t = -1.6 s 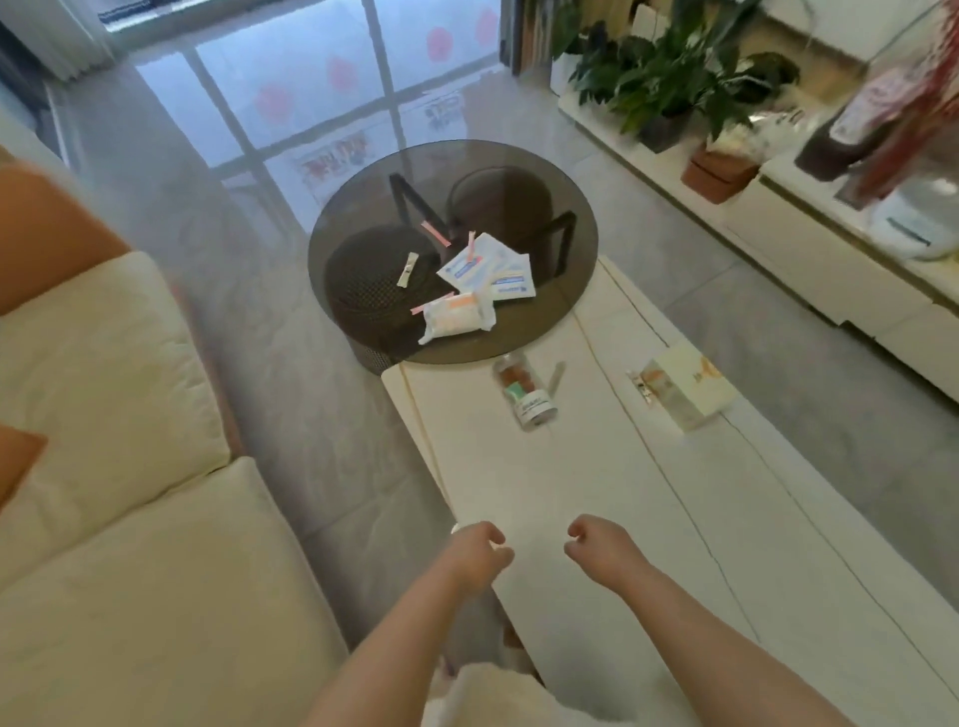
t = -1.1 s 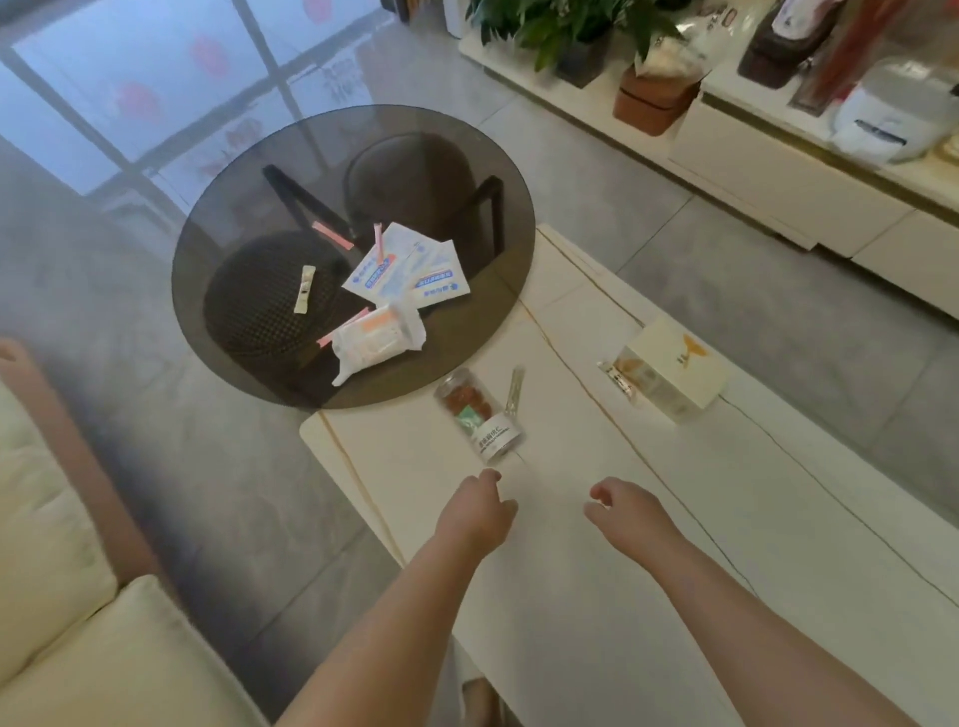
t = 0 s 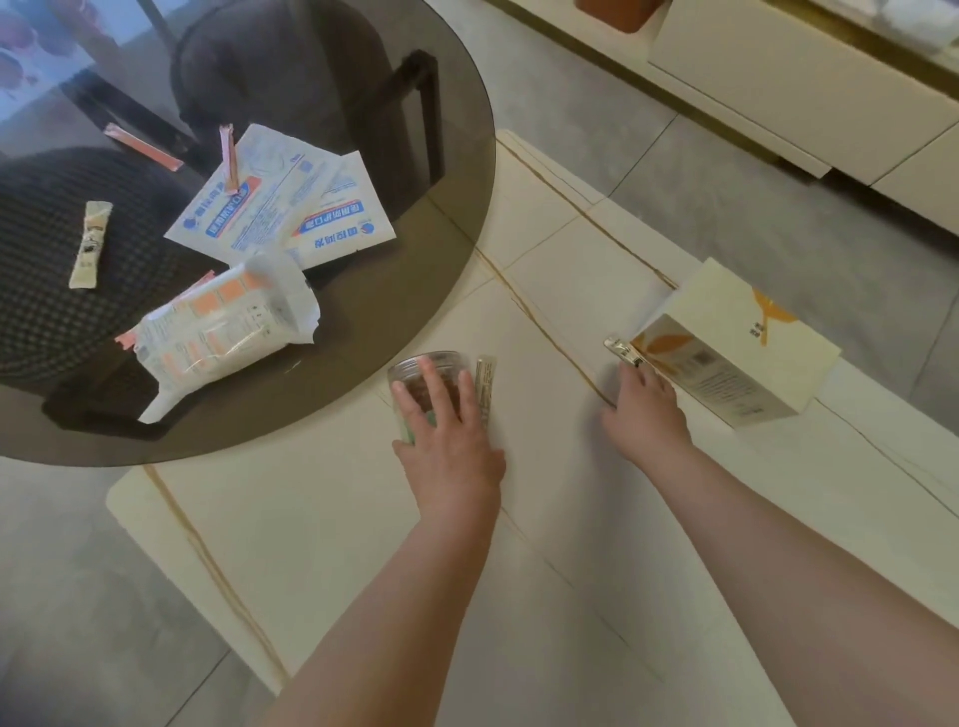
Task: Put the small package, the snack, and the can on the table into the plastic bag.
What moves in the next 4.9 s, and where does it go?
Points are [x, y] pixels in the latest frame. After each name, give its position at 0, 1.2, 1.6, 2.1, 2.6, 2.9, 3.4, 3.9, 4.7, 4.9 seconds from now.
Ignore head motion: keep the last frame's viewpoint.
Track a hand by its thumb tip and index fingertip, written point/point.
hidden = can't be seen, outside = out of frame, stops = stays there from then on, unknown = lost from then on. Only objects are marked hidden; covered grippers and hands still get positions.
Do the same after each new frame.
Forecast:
clear can of nuts: [435, 402] [411, 488] [363, 703] outside hidden hidden hidden hidden outside outside
cream stick sachet: [626, 355] [471, 463] [429, 670] hidden hidden hidden hidden hidden hidden hidden
pale stick sachet: [484, 387] [458, 447] [412, 638] outside hidden hidden hidden hidden hidden hidden
left hand: [494, 438]/[457, 362] [447, 518]/[389, 432] outside/[243, 680] unknown
right hand: [616, 403]/[625, 367] [471, 476]/[481, 462] [434, 724]/[425, 688] unknown

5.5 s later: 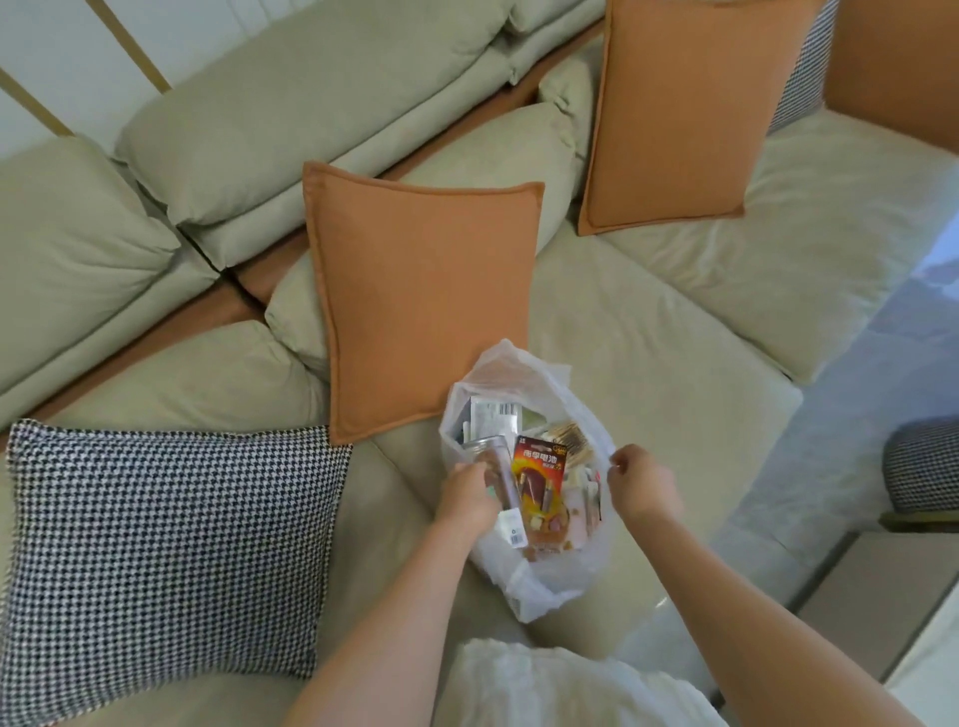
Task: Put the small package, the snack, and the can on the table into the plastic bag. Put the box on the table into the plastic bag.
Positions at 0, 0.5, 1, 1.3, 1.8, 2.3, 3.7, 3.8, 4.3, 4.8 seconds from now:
clear can of nuts: [496, 486] [468, 477] stops
pale yellow box: outside outside outside outside outside outside outside outside outside [944, 639]
left hand: [484, 495]/[491, 474] [542, 505]/[543, 490] [816, 637]/[789, 601] outside outside outside outside outside outside [840, 610]/[759, 556]
right hand: [624, 469]/[616, 458] [632, 502]/[642, 487] [905, 682]/[902, 664] outside outside outside outside outside unknown

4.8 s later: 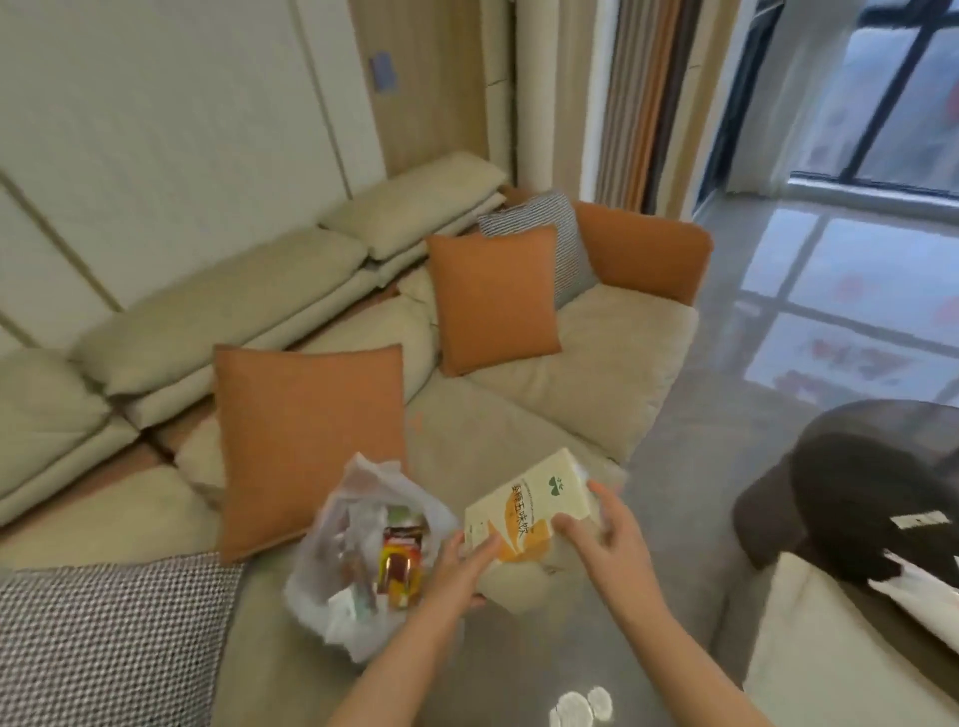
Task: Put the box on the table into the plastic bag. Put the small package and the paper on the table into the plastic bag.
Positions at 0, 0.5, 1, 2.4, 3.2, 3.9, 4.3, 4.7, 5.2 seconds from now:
pale yellow box: [529, 525] [362, 534] [373, 541] [406, 581] stops
left hand: [501, 535]/[480, 528] [321, 589]/[333, 564] [332, 635]/[344, 610] [553, 620]/[554, 602] [767, 605]/[748, 607] [800, 468]/[794, 469] [860, 415]/[858, 416] [928, 430]/[918, 437] [935, 481]/[937, 494]
right hand: [555, 518]/[578, 480] [334, 525]/[362, 485] [344, 533]/[363, 500] [596, 611]/[601, 590] [815, 641]/[823, 643] [860, 507]/[864, 525] [926, 478]/[927, 494] [958, 487]/[951, 503] [932, 512]/[935, 522]

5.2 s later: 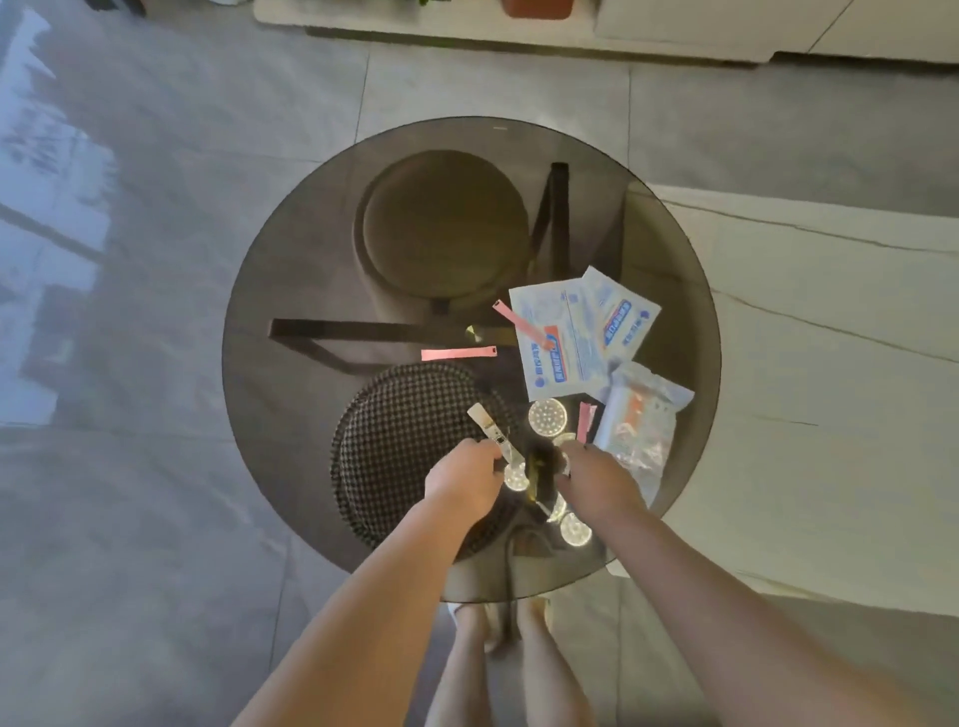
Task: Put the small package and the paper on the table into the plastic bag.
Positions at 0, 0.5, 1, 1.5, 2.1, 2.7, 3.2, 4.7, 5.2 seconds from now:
cream sachet with dark print: [493, 432] [512, 453] [485, 350] [479, 350] [565, 388] outside outside hidden hidden
pink stick sachet: [458, 354] [458, 354] [432, 353] [481, 365] [550, 430] outside outside hidden hidden
pink stick sachet: [584, 423] [547, 378] [509, 332] [510, 324] [618, 387] outside outside hidden hidden
pink stick sachet: [523, 324] [523, 324] [511, 317] [516, 324] [624, 385] outside outside hidden hidden
left hand: [500, 465]/[498, 446] [494, 444]/[508, 410] [464, 370]/[472, 336] [460, 362]/[460, 349] [578, 400]/[573, 402] outside outside outside outside
right hand: [561, 471]/[561, 457] [574, 442]/[570, 408] [521, 343]/[520, 323] [518, 338]/[527, 328] [613, 402]/[606, 387] outside outside outside outside

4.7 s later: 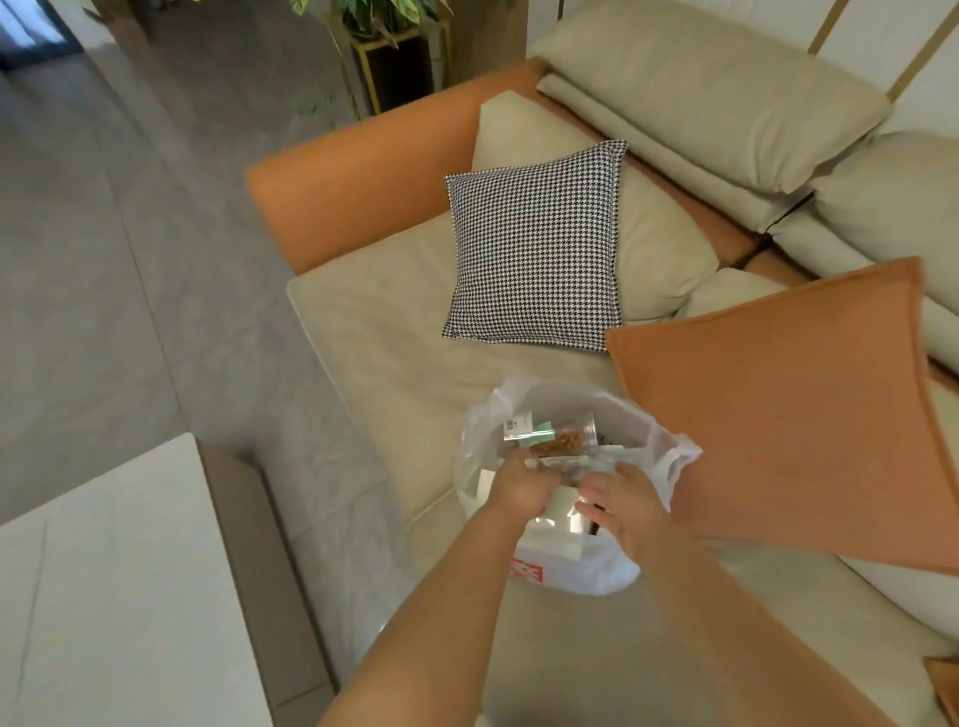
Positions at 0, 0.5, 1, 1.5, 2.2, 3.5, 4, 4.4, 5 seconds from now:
left hand: [551, 478]/[552, 457] [529, 639]/[536, 648] outside outside outside outside outside outside unknown
right hand: [580, 484]/[610, 466] [564, 616]/[560, 635] outside outside outside outside outside outside outside

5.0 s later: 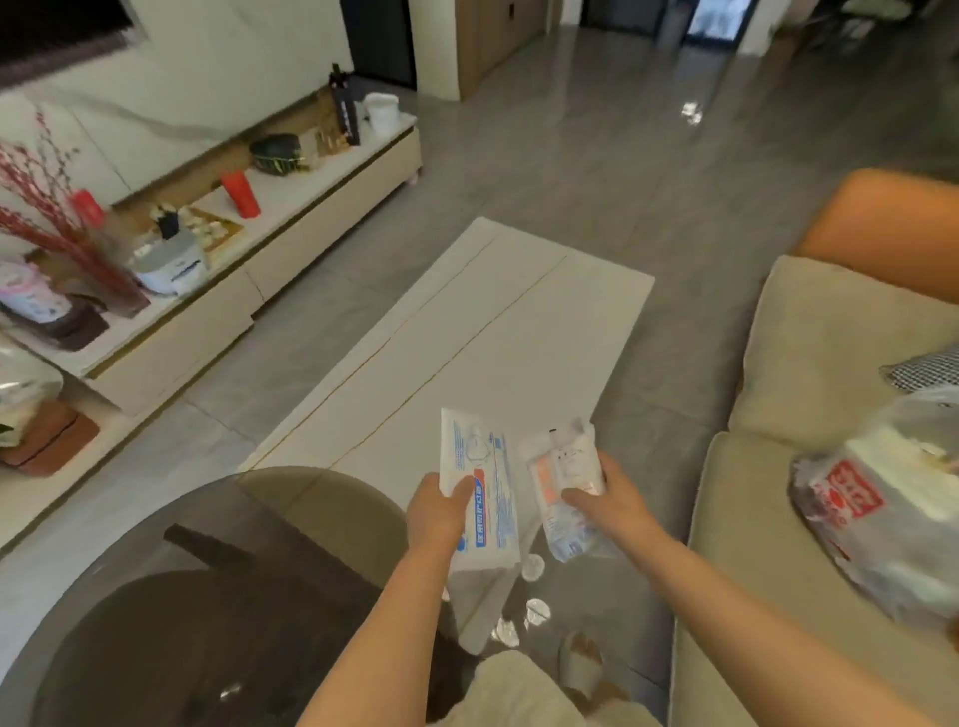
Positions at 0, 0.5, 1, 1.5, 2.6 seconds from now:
white and blue paper packet: [479, 492] [721, 401] outside outside outside
white and orange soft package: [566, 489] [829, 444] outside outside outside
left hand: [469, 475]/[460, 482] [750, 375]/[731, 376] outside outside outside
right hand: [570, 495]/[576, 464] [850, 450]/[865, 425] outside outside outside

